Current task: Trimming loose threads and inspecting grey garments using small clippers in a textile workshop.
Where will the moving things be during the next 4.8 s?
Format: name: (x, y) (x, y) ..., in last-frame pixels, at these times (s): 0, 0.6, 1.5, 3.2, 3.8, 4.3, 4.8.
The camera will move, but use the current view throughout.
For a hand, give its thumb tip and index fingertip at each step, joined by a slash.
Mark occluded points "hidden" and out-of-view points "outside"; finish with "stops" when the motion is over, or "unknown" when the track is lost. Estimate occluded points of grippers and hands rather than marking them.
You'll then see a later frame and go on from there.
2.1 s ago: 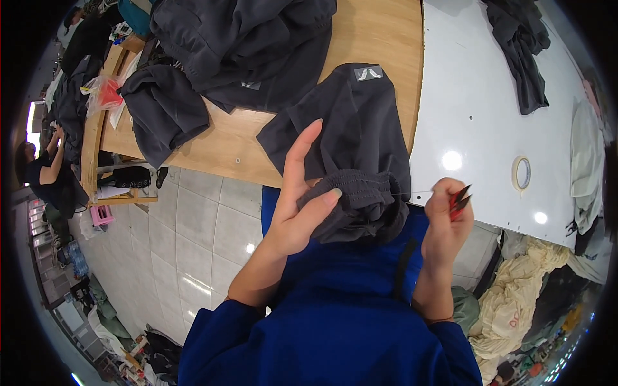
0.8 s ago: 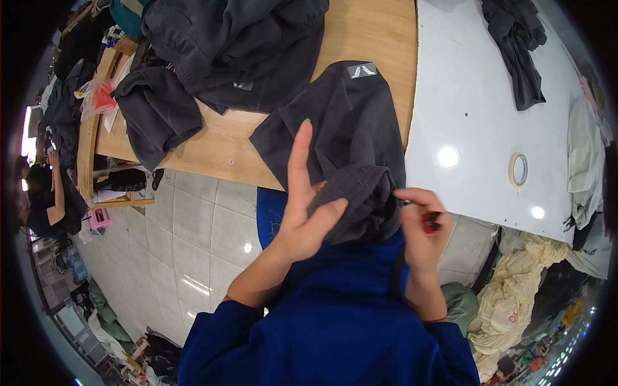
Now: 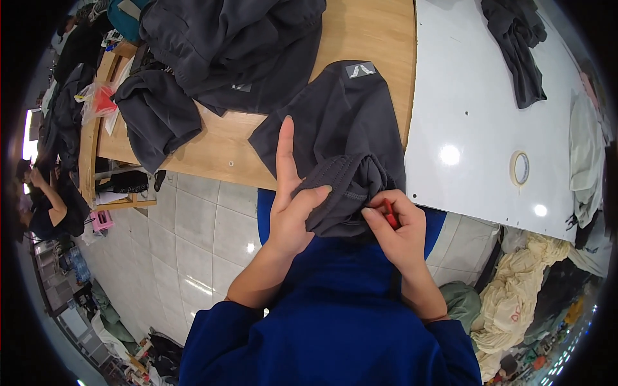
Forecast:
grey shorts with elastic waistband: (343, 154) (343, 153) (336, 158) (340, 138) (345, 149) (335, 144) (335, 144)
red-handled thread clippers: (390, 214) (476, 187) (424, 191) (405, 164) (411, 165) (359, 191) (364, 183)
left hand: (323, 193)/(288, 120) (296, 162)/(295, 112) (276, 159)/(284, 115) (362, 187)/(351, 170) (332, 186)/(329, 179) (293, 158)/(290, 161) (226, 148)/(216, 139)
right hand: (371, 207)/(373, 204) (459, 180)/(458, 175) (401, 181)/(397, 180) (384, 161)/(376, 158) (387, 164)/(384, 161) (351, 207)/(362, 168) (357, 182)/(363, 161)

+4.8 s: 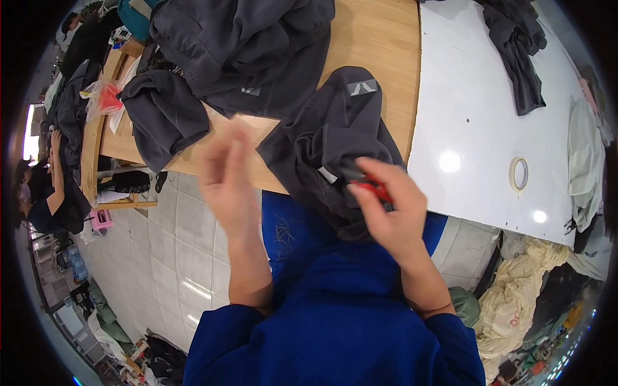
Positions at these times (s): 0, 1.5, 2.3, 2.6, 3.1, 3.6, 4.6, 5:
red-handled thread clippers: (371, 186) (430, 212) (390, 224) (384, 215) (407, 210) (396, 202) (403, 204) (403, 204)
left hand: (237, 150)/(227, 141) (365, 209)/(366, 180) (363, 223)/(372, 180) (368, 228)/(376, 183) (350, 195)/(369, 200) (350, 193)/(369, 206) (365, 208)/(379, 192) (364, 212)/(376, 190)
right hand: (363, 185)/(370, 165) (406, 201)/(398, 198) (394, 225)/(400, 203) (392, 221)/(389, 207) (403, 220)/(414, 194) (397, 214)/(400, 189) (404, 215)/(403, 195) (402, 215)/(402, 196)

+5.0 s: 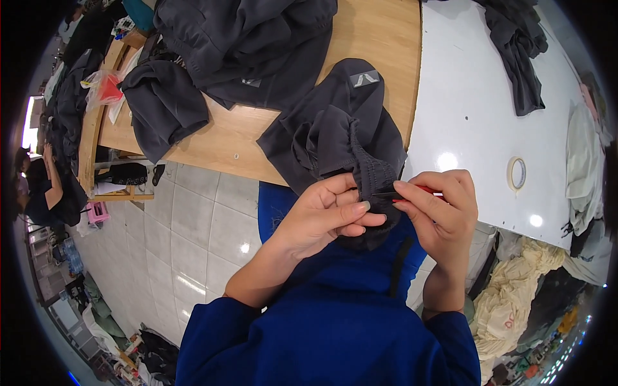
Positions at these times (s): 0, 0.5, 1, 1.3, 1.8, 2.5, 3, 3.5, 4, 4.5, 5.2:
grey shorts with elastic waistband: (338, 147) (338, 146) (340, 146) (341, 145) (348, 151) (345, 142) (348, 142) (346, 148) (358, 148) (362, 136) (361, 149)
red-handled thread clippers: (402, 195) (400, 196) (399, 196) (422, 204) (441, 193) (412, 181) (422, 179) (426, 176) (451, 175) (430, 185) (441, 168)
left hand: (362, 203)/(375, 181) (356, 200)/(367, 171) (357, 201)/(367, 172) (351, 200)/(364, 164) (226, 139)/(220, 117) (361, 172)/(367, 178) (322, 155)/(327, 156) (298, 168)/(298, 179) (331, 166)/(339, 160) (280, 152)/(307, 134) (326, 183)/(331, 157)
right hand: (400, 207)/(401, 187) (398, 207)/(399, 188) (401, 206)/(404, 188) (390, 216)/(411, 193) (417, 185)/(414, 189) (405, 189)/(419, 163) (401, 182)/(420, 166) (410, 179)/(402, 180) (442, 172)/(426, 161) (440, 167)/(432, 152) (438, 177)/(414, 160)

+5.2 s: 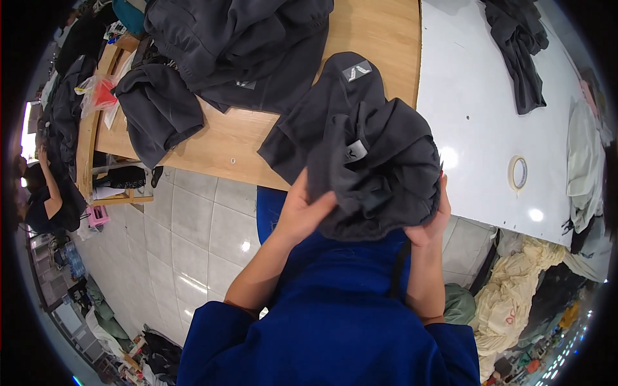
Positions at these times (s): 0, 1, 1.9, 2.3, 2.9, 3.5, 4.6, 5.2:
grey shorts with elastic waistband: (359, 152) (354, 156) (361, 156) (362, 136) (360, 121) (355, 119) (353, 128) (340, 147)
red-handled thread clippers: (441, 170) (448, 176) (477, 183) (497, 206) (450, 177) (411, 213) (403, 202) (416, 168)
left hand: (324, 188)/(328, 161) (298, 167)/(324, 153) (291, 160)/(299, 131) (257, 171)/(253, 166) (286, 154)/(289, 143) (363, 151)/(366, 142) (358, 200)/(362, 181) (319, 214)/(327, 198)
right hand: (438, 179)/(414, 162) (439, 177)/(422, 165) (453, 178)/(454, 157) (469, 183)/(478, 172) (428, 175)/(427, 160) (401, 220)/(404, 186) (395, 205)/(406, 186) (400, 174)/(408, 151)

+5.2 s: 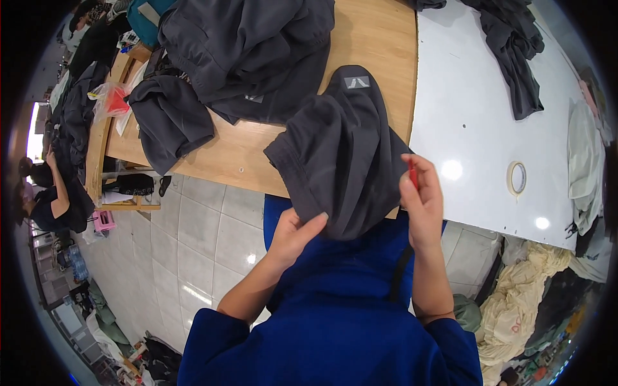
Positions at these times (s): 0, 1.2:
grey shorts with elastic waistband: (342, 156) (336, 183)
red-handled thread clippers: (412, 175) (327, 268)
left hand: (321, 219)/(329, 205) (325, 182)/(320, 166)
right hand: (398, 180)/(405, 159) (333, 263)/(318, 259)

